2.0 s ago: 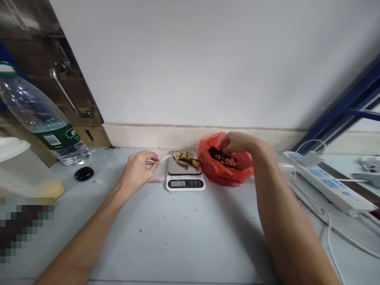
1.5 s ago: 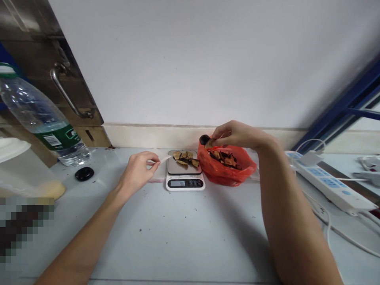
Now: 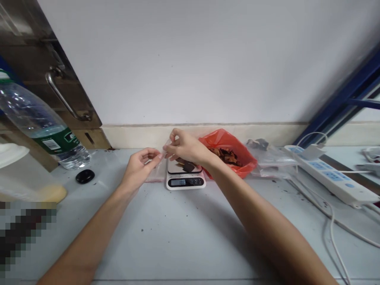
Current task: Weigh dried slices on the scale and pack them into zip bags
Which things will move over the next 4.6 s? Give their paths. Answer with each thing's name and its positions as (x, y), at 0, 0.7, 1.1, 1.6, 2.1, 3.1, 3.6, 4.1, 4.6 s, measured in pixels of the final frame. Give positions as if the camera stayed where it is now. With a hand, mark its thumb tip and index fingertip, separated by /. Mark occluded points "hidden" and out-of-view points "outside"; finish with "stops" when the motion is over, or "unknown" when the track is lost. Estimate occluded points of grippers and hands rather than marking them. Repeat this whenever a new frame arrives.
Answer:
clear zip bag: (157, 162) (158, 162) (160, 162) (161, 162) (165, 167) (161, 161) (164, 166) (152, 169) (185, 169)
bunch of dried slices: (185, 163) (185, 163) (185, 163) (183, 158) (184, 156) (181, 157) (179, 157) (151, 180) (192, 175)
left hand: (164, 155)/(160, 157) (161, 152)/(159, 153) (173, 176)/(163, 137) (169, 174)/(162, 147) (172, 178)/(168, 151) (172, 169)/(161, 144) (175, 176)/(166, 148) (160, 158)/(168, 147) (167, 156)/(163, 158)
right hand: (164, 149)/(171, 142) (169, 153)/(160, 148) (169, 165)/(162, 154) (185, 170)/(185, 155) (191, 161)/(185, 160) (184, 166)/(177, 167) (190, 162)/(175, 164) (174, 156)/(171, 157) (183, 151)/(185, 153)

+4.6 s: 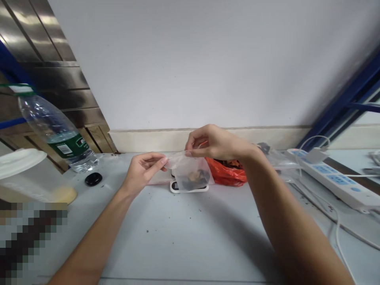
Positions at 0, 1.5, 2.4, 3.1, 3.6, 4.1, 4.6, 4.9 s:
clear zip bag: (189, 172) (187, 176) (190, 172) (272, 119) (270, 137) (267, 152) stops
bunch of dried slices: (195, 177) (189, 186) (191, 181) (262, 118) hidden hidden hidden hidden
bunch of dried slices: hidden hidden hidden hidden hidden (217, 159) (225, 139) (187, 150)
left hand: (172, 160)/(168, 162) (171, 161)/(172, 170) (169, 159)/(169, 169) (243, 149)/(237, 143) (203, 164)/(200, 165) (181, 172)/(181, 174) (170, 170)/(171, 173) (162, 171)/(162, 175)
right hand: (187, 155)/(189, 157) (192, 160)/(189, 161) (203, 154)/(211, 159) (287, 125)/(261, 115) (247, 145)/(239, 144) (220, 166)/(217, 168) (218, 147)/(214, 145) (186, 157)/(180, 154)

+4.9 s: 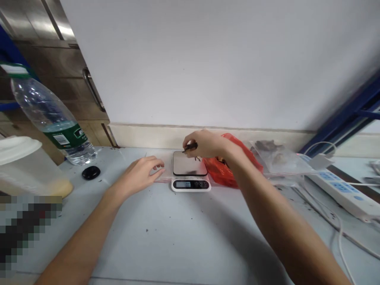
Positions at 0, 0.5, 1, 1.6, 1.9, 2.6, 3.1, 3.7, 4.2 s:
bunch of dried slices: (191, 148) (188, 160) (188, 163) (188, 163) (189, 162) (189, 165) (189, 165) (189, 165) (185, 160)
left hand: (163, 168)/(163, 172) (167, 171)/(165, 174) (165, 171)/(164, 174) (166, 174)/(164, 172) (169, 174)/(166, 173) (155, 160)/(157, 159) (166, 153)/(156, 147) (177, 183)/(168, 142) (174, 171)/(162, 145)
right hand: (190, 155)/(183, 151) (183, 155)/(181, 155) (188, 151)/(183, 154) (193, 154)/(188, 153) (190, 159)/(185, 155) (190, 150)/(184, 147) (178, 155)/(172, 155) (171, 160)/(174, 159) (194, 165)/(184, 163)

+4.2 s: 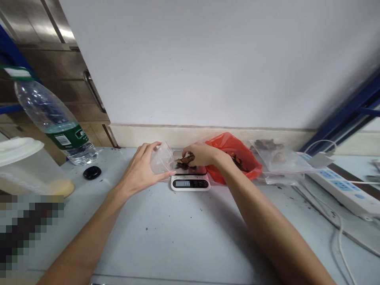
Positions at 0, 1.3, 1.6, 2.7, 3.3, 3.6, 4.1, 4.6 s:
clear zip bag: (162, 160) (167, 167) (165, 163) (158, 170) (183, 173) (185, 180) (183, 173) (174, 161)
bunch of dried slices: (185, 160) (183, 155) (177, 163) (154, 183) (183, 181) (185, 190) (185, 184) (172, 169)
left hand: (174, 171)/(162, 144) (181, 179)/(169, 152) (180, 171)/(167, 148) (166, 159)/(178, 154) (171, 154)/(168, 157) (173, 159)/(175, 165) (168, 156)/(170, 163) (162, 142)/(163, 148)
right hand: (193, 164)/(184, 163) (181, 160)/(176, 157) (172, 152)/(166, 143) (181, 156)/(177, 160) (188, 152)/(191, 146) (177, 158)/(175, 163) (191, 151)/(192, 155) (204, 154)/(195, 143)

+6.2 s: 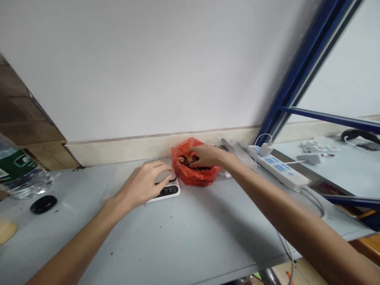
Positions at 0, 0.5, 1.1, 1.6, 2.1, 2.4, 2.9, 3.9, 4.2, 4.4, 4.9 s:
bunch of dried slices: hidden (187, 164) (191, 154) (164, 141) (155, 174) stops
left hand: (170, 174)/(171, 177) (148, 182)/(154, 181) (146, 185)/(152, 187) (141, 184)/(147, 186) (137, 183)/(142, 185) (137, 184)/(142, 186) (137, 184)/(143, 185) (128, 198)/(132, 193) (123, 187)/(128, 190) (127, 178)/(130, 172) (138, 178)/(125, 173)
right hand: (191, 165)/(190, 160) (192, 171)/(185, 168) (195, 161)/(194, 162) (168, 150)/(166, 146) (157, 177)/(151, 168) (155, 173)/(149, 168) (154, 169)/(151, 162) (175, 155)/(163, 147) (179, 150)/(171, 144) (153, 160)/(149, 159) (142, 172)/(139, 164)

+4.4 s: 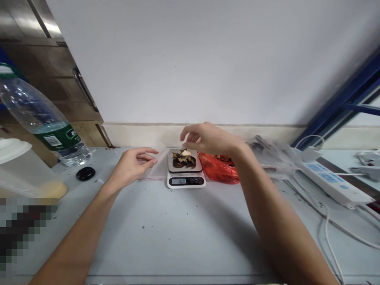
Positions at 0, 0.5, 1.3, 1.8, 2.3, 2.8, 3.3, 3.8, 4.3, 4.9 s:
clear zip bag: (154, 165) (160, 164) (165, 164) (160, 160) (163, 163) (164, 164) (165, 168) (160, 163) stops
bunch of dried slices: (183, 160) (183, 160) (183, 160) (183, 160) (182, 159) (184, 159) (179, 157) (182, 155) (185, 151) (151, 188)
left hand: (158, 160)/(159, 155) (171, 161)/(157, 155) (177, 179)/(161, 132) (177, 172)/(161, 138) (174, 175)/(164, 150) (174, 176)/(166, 151) (179, 181)/(170, 157) (175, 168)/(165, 145) (176, 173)/(168, 151) (175, 168)/(172, 146)
right hand: (185, 146)/(180, 145) (172, 156)/(171, 148) (177, 153)/(163, 158) (159, 157)/(163, 150) (181, 169)/(181, 159) (194, 163)/(185, 159) (181, 167)/(164, 165) (178, 162)/(175, 152) (188, 156)/(180, 155) (181, 147)/(163, 141)

